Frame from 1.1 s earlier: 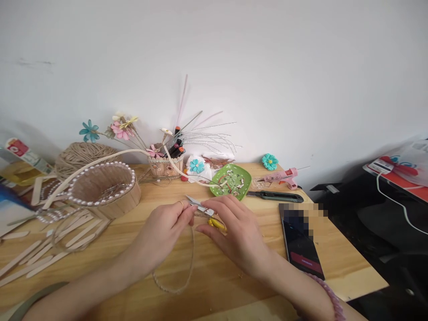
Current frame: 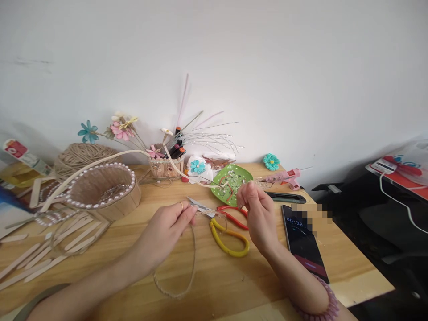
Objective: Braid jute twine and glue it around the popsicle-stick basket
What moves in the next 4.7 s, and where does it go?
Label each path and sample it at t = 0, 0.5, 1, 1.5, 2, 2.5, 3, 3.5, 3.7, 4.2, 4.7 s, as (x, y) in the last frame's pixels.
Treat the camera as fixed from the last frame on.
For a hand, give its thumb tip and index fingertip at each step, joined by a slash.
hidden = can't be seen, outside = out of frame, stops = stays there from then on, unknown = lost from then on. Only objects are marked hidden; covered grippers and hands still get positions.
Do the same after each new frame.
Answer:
braided jute twine: (186, 290) (191, 262) (194, 257) (196, 250) (191, 256) (181, 260) (173, 284) (174, 292) (174, 289) (177, 282) (173, 301)
scissors with red and yellow handles: (222, 222) (222, 222) (222, 222) (222, 222) (220, 221) (242, 243) (229, 255) (226, 253) (225, 251) (219, 225) (221, 253)
left hand: (196, 207)/(192, 226) (195, 205)/(195, 205) (201, 218)/(207, 214) (194, 205)/(195, 212) (183, 202)/(192, 198) (186, 194)/(187, 199) (192, 206)/(193, 215) (191, 207)/(192, 217) (192, 206)/(193, 215) (188, 199)/(195, 198) (198, 217)/(198, 214)
right hand: (248, 182)/(246, 203) (224, 202)/(226, 226) (213, 203)/(207, 207) (217, 198)/(211, 205) (236, 232)/(225, 216) (228, 250)/(243, 247) (207, 255)/(224, 257) (204, 253)/(225, 257) (202, 254)/(228, 257) (224, 231)/(220, 217) (200, 215)/(200, 230)

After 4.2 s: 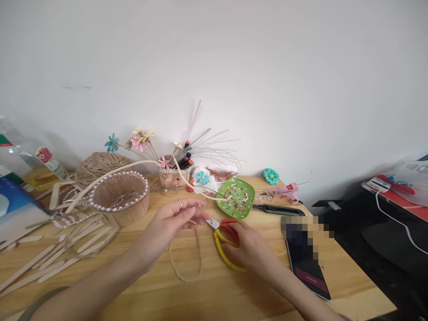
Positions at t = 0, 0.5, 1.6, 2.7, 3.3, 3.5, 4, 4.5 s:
braided jute twine: (190, 281) (188, 296) (229, 212) outside outside outside outside outside
scissors with red and yellow handles: (223, 234) (225, 257) stops
popsicle-stick basket with pearl rim: (120, 198) (120, 198) (120, 198) (124, 213) (166, 235) (172, 237) stops
left hand: (199, 206)/(204, 206) (209, 221)/(207, 220) (136, 246)/(122, 256) (111, 213)/(128, 198) (151, 217)/(166, 202) (147, 213)/(156, 201) (153, 241)/(157, 247) (159, 245)/(154, 249)
right hand: (228, 241)/(224, 227) (211, 220)/(210, 234) (329, 192)/(327, 194) (295, 210)/(297, 199) (177, 268)/(176, 262) (166, 251)/(168, 248) (166, 247)/(169, 241) (180, 238)/(183, 239)

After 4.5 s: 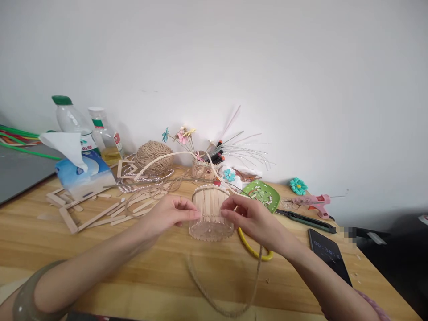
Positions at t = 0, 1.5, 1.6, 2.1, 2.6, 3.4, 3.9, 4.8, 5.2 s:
braided jute twine: (245, 309) (245, 268) (245, 268) (246, 265) (251, 268) (266, 263) (266, 258) (216, 216) (216, 222)
popsicle-stick basket with pearl rim: (211, 212) (209, 206) (210, 206) (209, 206) (208, 207) (216, 209) (218, 209) (215, 204) (223, 197)
left hand: (204, 214)/(198, 218) (196, 220)/(201, 221) (195, 219)/(202, 221) (195, 220)/(199, 218) (198, 222)/(200, 222) (192, 222)/(197, 224) (196, 222)/(197, 225) (193, 208)/(189, 208) (202, 227)/(195, 200)
right hand: (221, 212)/(221, 216) (212, 215)/(208, 220) (214, 215)/(210, 219) (209, 215)/(207, 220) (208, 216)/(205, 219) (230, 221)/(235, 224) (235, 224)/(243, 225) (228, 215)/(239, 218) (231, 226)/(249, 222)

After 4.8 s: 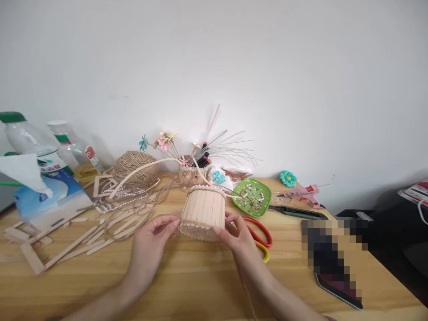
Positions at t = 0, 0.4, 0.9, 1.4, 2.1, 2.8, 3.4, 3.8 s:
braided jute twine: (204, 226) (200, 237) (189, 255) (196, 267) (198, 263) (201, 244) (202, 239) (201, 243)
popsicle-stick basket with pearl rim: (203, 212) (209, 207) (205, 219) (212, 226) (214, 224) (191, 204) (185, 202) (190, 207)
left hand: (179, 220)/(176, 221) (186, 245)/(175, 214) (202, 262)/(159, 227) (213, 279)/(155, 255) (213, 272)/(161, 244) (198, 239)/(151, 209) (172, 223)/(147, 205) (150, 216)/(168, 198)
right hand: (215, 225)/(229, 225) (216, 241)/(236, 231) (213, 267)/(233, 250) (229, 279)/(239, 238) (226, 271)/(240, 217) (209, 252)/(205, 250) (220, 252)/(224, 266) (217, 255)/(225, 269)

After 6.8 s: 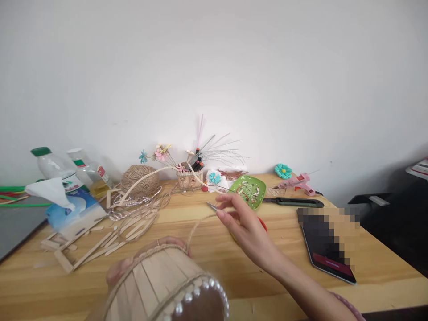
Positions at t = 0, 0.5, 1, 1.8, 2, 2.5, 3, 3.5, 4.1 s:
braided jute twine: (157, 250) (182, 256) (182, 246) (180, 245) (177, 238) (179, 235) (168, 239) (167, 227) (215, 239)
popsicle-stick basket with pearl rim: hidden (192, 261) (186, 248) (180, 245) (178, 239) (181, 239) (185, 228) (184, 222) (200, 218)
right hand: (219, 207)/(216, 201) (200, 229)/(196, 211) (181, 220)/(179, 228) (184, 243)/(170, 238) (180, 250)/(170, 231) (171, 272)/(173, 233) (175, 272)/(170, 263) (169, 265)/(164, 242) (207, 197)/(199, 181)

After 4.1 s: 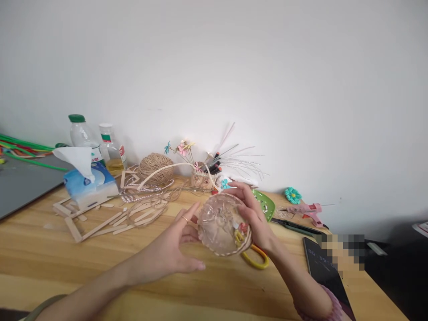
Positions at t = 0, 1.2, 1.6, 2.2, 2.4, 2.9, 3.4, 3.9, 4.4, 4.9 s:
braided jute twine: (239, 249) (234, 209) (222, 220) (215, 226) (214, 226) (214, 225) (214, 230) (214, 221) (203, 237) (207, 237)
popsicle-stick basket with pearl rim: (225, 224) (234, 237) (223, 243) (219, 241) (219, 242) (218, 241) (214, 244) (212, 245) (203, 213) (207, 213)
left hand: (207, 265)/(203, 203) (207, 276)/(210, 204) (200, 274)/(202, 216) (191, 256)/(196, 222) (192, 256)/(195, 222) (191, 259)/(194, 222) (191, 256)/(199, 228) (191, 262)/(197, 217) (195, 193)/(196, 202) (190, 186)/(188, 197)

